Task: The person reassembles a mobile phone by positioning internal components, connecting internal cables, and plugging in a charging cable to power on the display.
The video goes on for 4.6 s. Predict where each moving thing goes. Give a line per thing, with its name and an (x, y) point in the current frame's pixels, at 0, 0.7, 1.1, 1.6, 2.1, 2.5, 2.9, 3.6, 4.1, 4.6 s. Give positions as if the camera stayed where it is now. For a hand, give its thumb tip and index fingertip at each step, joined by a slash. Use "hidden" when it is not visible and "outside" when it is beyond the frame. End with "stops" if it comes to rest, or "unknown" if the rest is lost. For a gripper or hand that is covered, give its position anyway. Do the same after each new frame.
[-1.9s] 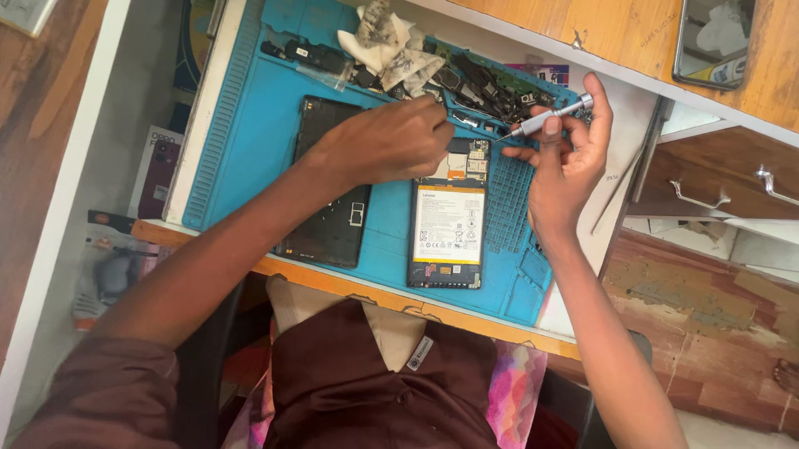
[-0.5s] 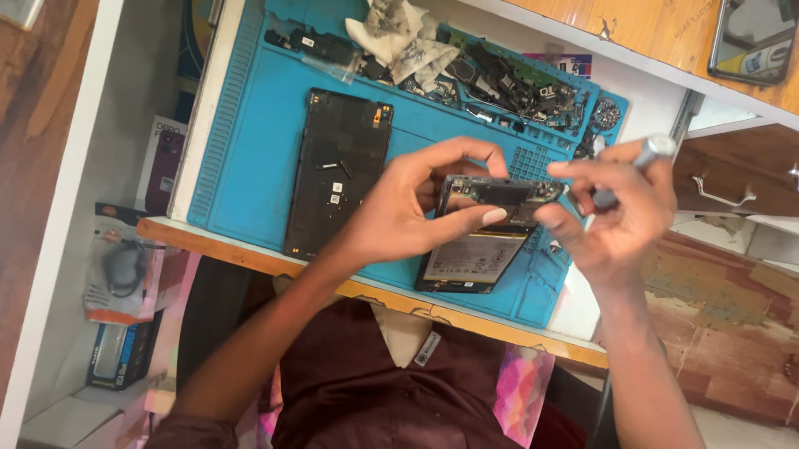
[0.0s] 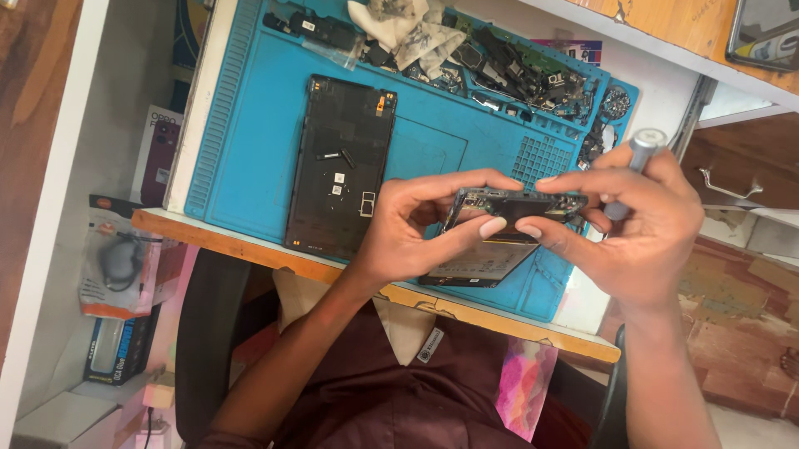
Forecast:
silver precision screwdriver: (630, 178) (614, 268) (645, 267) (679, 168) (672, 184) (556, 110) (562, 146) (568, 187) (571, 192) (568, 198)
opened phone with exposed battery: (493, 239) (497, 245) (505, 248) (498, 239) (494, 233) (477, 211) (480, 217) (488, 206) (491, 212) (494, 216)
small black speaker module: (522, 210) (530, 221) (567, 207) (602, 159) (632, 169) (466, 115) (353, 114) stops
left hand: (495, 225)/(512, 183) (492, 236)/(514, 195) (506, 237)/(525, 196) (497, 224)/(515, 181) (494, 208)/(508, 161) (500, 176)/(459, 98) (496, 173)/(470, 104) (492, 179)/(491, 108) (480, 150)/(493, 101) (459, 148)/(467, 110)
right hand: (524, 226)/(558, 182) (534, 238)/(552, 206) (570, 220)/(591, 190) (629, 177)/(606, 200) (677, 178)/(628, 204) (495, 122)/(505, 116) (362, 92)/(370, 72) (534, 177)/(532, 177) (514, 211)/(530, 186) (509, 212)/(526, 184)

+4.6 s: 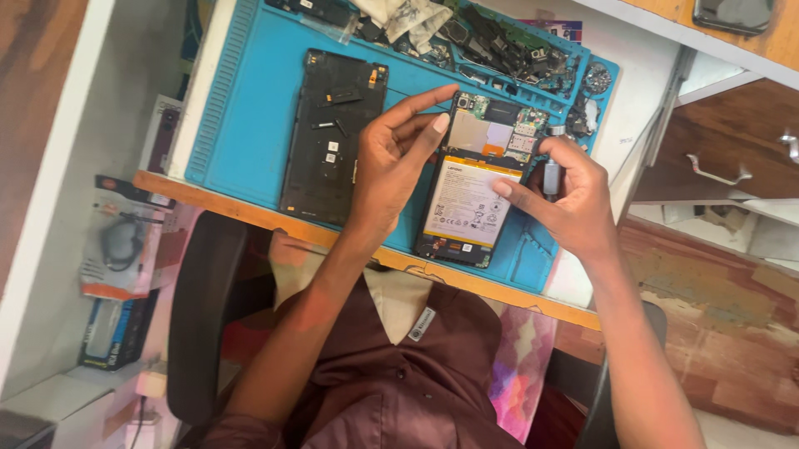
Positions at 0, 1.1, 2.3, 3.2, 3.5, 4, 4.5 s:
opened phone with exposed battery: (478, 182) (478, 191) (463, 188) stops
left hand: (445, 122)/(453, 89) (500, 168)/(504, 154) (472, 153)/(490, 144) (475, 158)/(503, 142) (436, 153)/(457, 136) (435, 157)/(435, 149) (429, 157)/(437, 137)
right hand: (497, 185)/(511, 158) (490, 186)/(515, 150) (510, 177)/(527, 145) (512, 177)/(525, 147) (510, 177)/(523, 147) (510, 177)/(522, 145) (505, 181)/(521, 145)

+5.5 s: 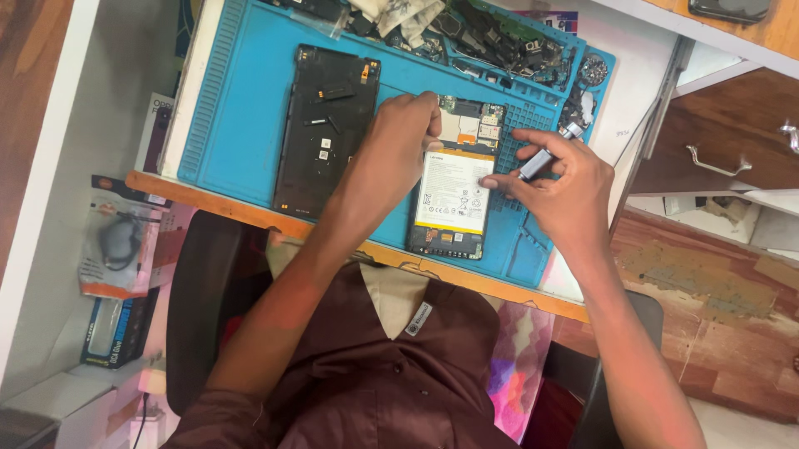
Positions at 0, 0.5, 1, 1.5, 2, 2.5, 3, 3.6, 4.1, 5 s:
silver precision screwdriver: (542, 158) (542, 157) (542, 160) (544, 150) (547, 129) (534, 133) (515, 135) (525, 136) (577, 120) (550, 120)
thin black bracket strip: (464, 147) (464, 147) (464, 147) (469, 149) (463, 149) (462, 151) (461, 151) (462, 149) (463, 148) (330, 119)
left hand: (427, 141)/(430, 129) (413, 142)/(430, 117) (408, 145)/(431, 112) (454, 141)/(452, 130) (444, 151)/(439, 138) (439, 150)/(436, 141) (440, 149)/(437, 143) (440, 144)/(437, 138) (449, 141)/(445, 130) (289, 106)/(291, 93)
right hand: (489, 181)/(515, 137) (490, 177)/(513, 135) (490, 179)/(514, 137) (550, 133)/(546, 101) (538, 125)/(582, 86) (525, 128)/(553, 89) (559, 141)/(516, 80) (555, 144)/(544, 90) (571, 125)/(617, 74) (562, 121)/(558, 100)

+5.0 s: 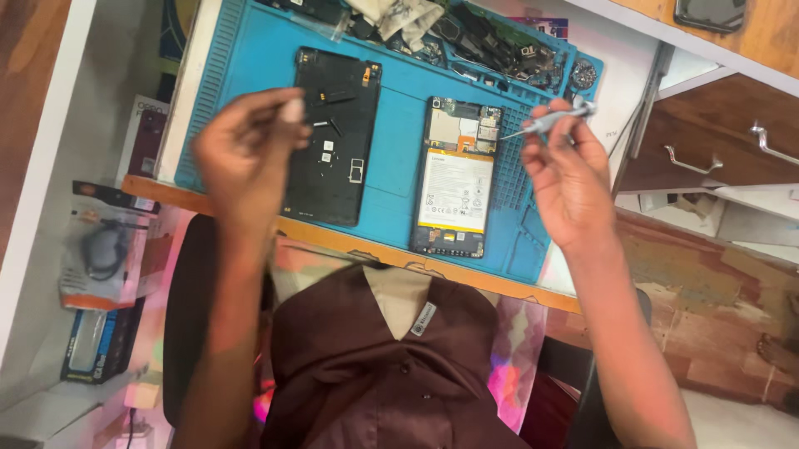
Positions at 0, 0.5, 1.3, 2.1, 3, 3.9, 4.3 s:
silver precision screwdriver: (549, 121) (391, 109) (546, 145) (528, 148) (526, 152) hidden hidden
opened phone with exposed battery: (456, 177) (456, 177) (456, 177) (456, 177) (461, 176) (479, 188) (479, 190)
thin black bracket strip: (343, 118) (267, 100) (290, 108) hidden hidden hidden hidden
left hand: (300, 104)/(300, 91) (234, 111)/(229, 97) (304, 138)/(288, 137) (426, 163)/(424, 145) (476, 135)/(479, 89) (496, 165)/(497, 136) (521, 143)/(521, 58)
right hand: (563, 122)/(556, 102) (399, 101)/(386, 96) (532, 131)/(543, 140) (512, 147)/(534, 156) (512, 154)/(538, 145) (537, 161)/(524, 178) (531, 170)/(521, 181)

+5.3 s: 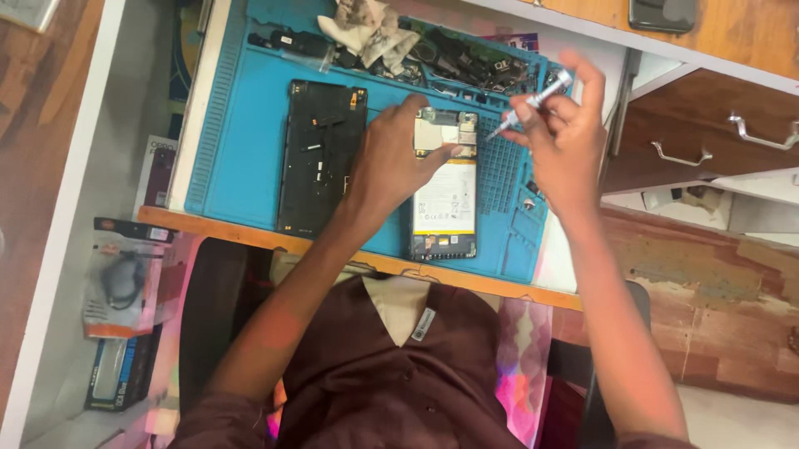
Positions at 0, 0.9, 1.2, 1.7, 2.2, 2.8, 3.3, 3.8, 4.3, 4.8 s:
silver precision screwdriver: (533, 101) (513, 70) (513, 72) (511, 74) (491, 77) (486, 79) (504, 84) (507, 87) (521, 79) (543, 85)
left hand: (457, 150)/(424, 102) (455, 145)/(430, 95) (455, 146)/(429, 96) (455, 146)/(427, 99) (453, 144)/(428, 97) (459, 125)/(468, 75) (387, 61)/(408, 44) (424, 98)/(430, 93) (463, 134)/(455, 105) (348, 167)/(327, 160)
right hand: (523, 107)/(565, 59) (503, 77)/(543, 26) (502, 74)/(545, 27) (518, 92)/(533, 32) (470, 78)/(492, 45) (507, 93)/(488, 49) (553, 96)/(513, 45) (519, 88)/(517, 48) (515, 86)/(570, 33) (556, 61)/(576, 27)

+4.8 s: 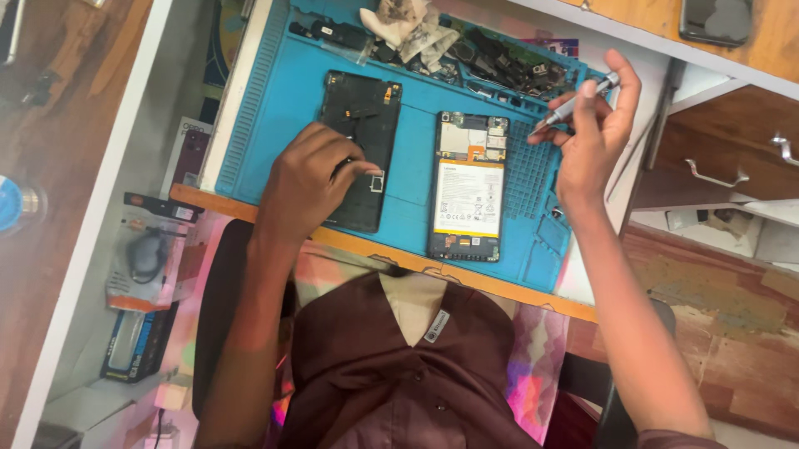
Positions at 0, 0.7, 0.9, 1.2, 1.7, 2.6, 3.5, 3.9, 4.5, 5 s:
silver precision screwdriver: (572, 106) (539, 113) (537, 115) (536, 115) (538, 115) (541, 114) (540, 115) (539, 116) (537, 117) (532, 120)
left hand: (376, 171)/(356, 162) (444, 122)/(441, 113) (447, 114)/(442, 111) (443, 114)/(450, 112) (447, 110)/(447, 113) (438, 105)/(448, 111) (437, 107)/(448, 112) (440, 118)/(455, 114) (441, 92)/(443, 97) (330, 182)/(340, 174)
right hand: (588, 84)/(609, 53) (528, 93)/(545, 64) (526, 96)/(541, 66) (523, 97)/(541, 67) (524, 97)/(542, 68) (528, 98)/(546, 69) (527, 99)/(545, 69) (526, 99)/(543, 73) (524, 99)/(539, 72) (520, 103)/(536, 75)

